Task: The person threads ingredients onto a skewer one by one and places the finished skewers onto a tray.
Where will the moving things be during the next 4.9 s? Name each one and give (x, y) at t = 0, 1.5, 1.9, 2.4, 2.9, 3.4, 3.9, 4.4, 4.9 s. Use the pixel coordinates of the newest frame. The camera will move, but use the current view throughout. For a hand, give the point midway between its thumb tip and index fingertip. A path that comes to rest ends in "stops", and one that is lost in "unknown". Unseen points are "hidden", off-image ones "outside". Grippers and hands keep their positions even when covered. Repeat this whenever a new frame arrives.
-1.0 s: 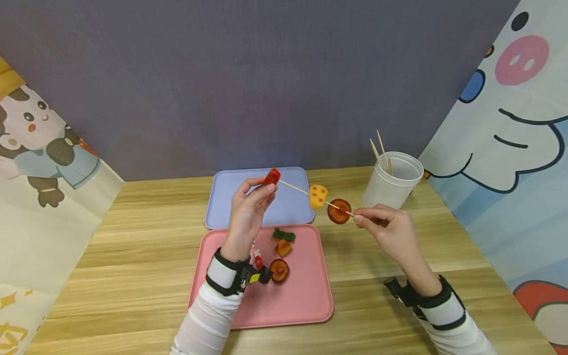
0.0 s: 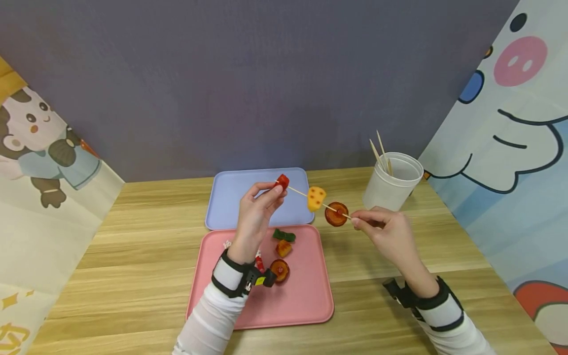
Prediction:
wooden skewer with mushroom and yellow slice: (318, 201) (317, 211) (316, 212) (311, 205) (302, 195) (298, 195) stops
small red toy meat piece: (282, 181) (297, 193) (299, 194) (298, 185) (294, 177) stops
left hand: (279, 187) (294, 197) (295, 197) (269, 196) (222, 205) (197, 210) stops
right hand: (357, 221) (347, 237) (345, 240) (327, 232) (310, 217) (302, 215) stops

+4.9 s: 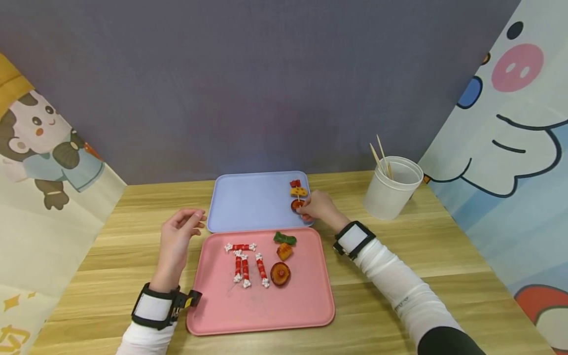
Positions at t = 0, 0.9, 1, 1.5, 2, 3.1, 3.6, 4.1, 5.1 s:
thin wooden skewer: hidden hidden hidden hidden hidden (411, 175) (417, 170) (439, 171) (371, 183)
left hand: (201, 212) (235, 208) (236, 207) (252, 202) (259, 204) (262, 205) (268, 199) (275, 195) (306, 197)
right hand: (302, 214) (390, 170) (397, 169) (403, 164) (397, 167) (409, 163) (430, 157) (467, 159) (391, 172)

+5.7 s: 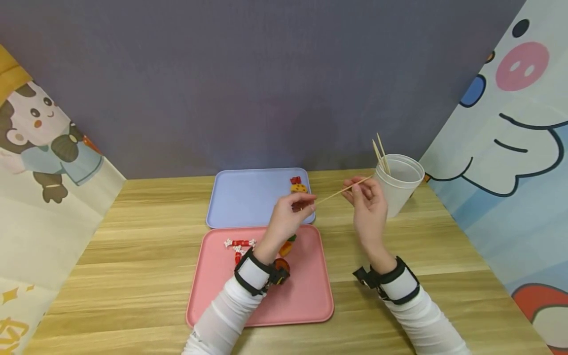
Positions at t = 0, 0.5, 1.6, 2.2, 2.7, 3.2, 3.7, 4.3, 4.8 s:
thin wooden skewer: (340, 191) (329, 197) (294, 184) (297, 192) (300, 192) (313, 194) (328, 201) (346, 204) (355, 203)
left hand: (319, 203) (320, 206) (306, 194) (302, 191) (306, 192) (300, 225) (290, 258) (284, 273) (284, 275)
right hand: (357, 183) (348, 188) (336, 216) (337, 230) (339, 232) (355, 229) (370, 232) (388, 231) (397, 229)

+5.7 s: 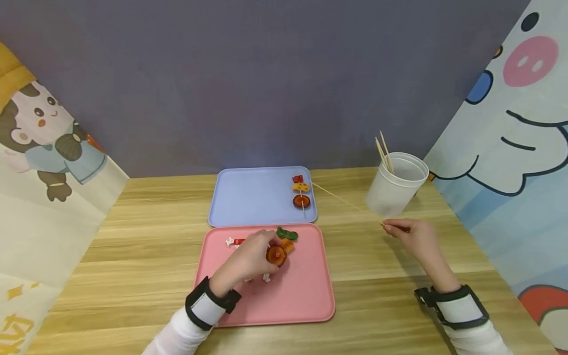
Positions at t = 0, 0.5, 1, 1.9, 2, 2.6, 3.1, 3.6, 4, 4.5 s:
thin wooden skewer: (348, 203) (332, 201) (320, 200) (316, 198) stops
brown toy mushroom: (276, 255) (269, 225) (262, 204) (259, 185) (259, 183) (260, 181) (262, 182) (265, 181) stops
left hand: (282, 260) (274, 228) (266, 204) (260, 184) (260, 182) (261, 180) (264, 181) (266, 182) stops
right hand: (390, 225) (374, 220) (366, 218) (369, 214) (369, 214) (372, 214) (371, 215) stops

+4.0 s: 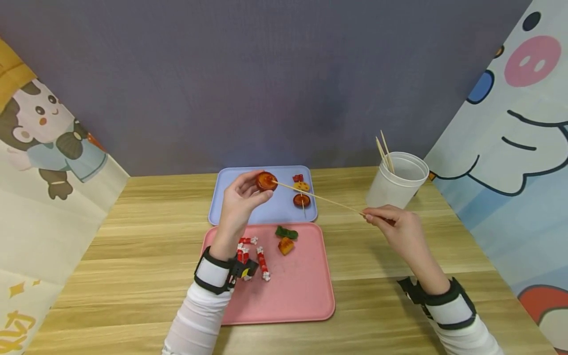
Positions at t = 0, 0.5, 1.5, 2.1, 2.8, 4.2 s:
thin wooden skewer: (317, 196) (316, 197) (315, 204) (314, 205) (307, 208) (303, 208)
brown toy mushroom: (267, 181) (267, 184) (285, 193) (287, 196) (304, 209) (323, 224)
left hand: (268, 182) (269, 185) (286, 197) (293, 203) (307, 213) (327, 226)
right hand: (370, 216) (369, 217) (359, 224) (353, 227) (348, 229) (341, 234)

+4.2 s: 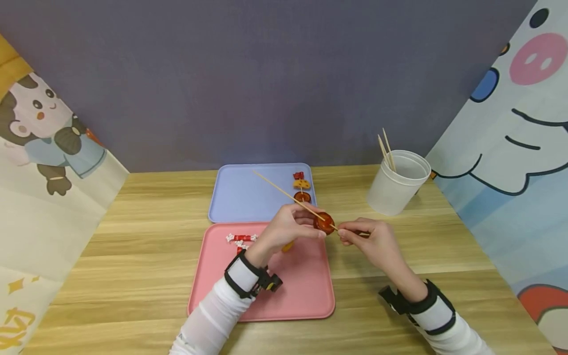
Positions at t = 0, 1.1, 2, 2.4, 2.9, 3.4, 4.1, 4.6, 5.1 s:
thin wooden skewer: (304, 206) (346, 202) (351, 200) (350, 200) (347, 197) (335, 188) (326, 188) (321, 196) (319, 196)
brown toy mushroom: (324, 223) (365, 222) (371, 219) (370, 218) (365, 214) (358, 209) (354, 209) (352, 216) (351, 218)
orange toy food chunk: (288, 247) (288, 247) (287, 244) (285, 243) (289, 230) (282, 196) (267, 170) (260, 165) (262, 166)
left hand: (328, 225) (294, 238) (291, 249) (291, 249) (294, 234) (284, 197) (266, 169) (259, 163) (261, 165)
right hand: (342, 233) (385, 231) (390, 228) (390, 226) (384, 222) (378, 216) (376, 218) (375, 225) (372, 225)

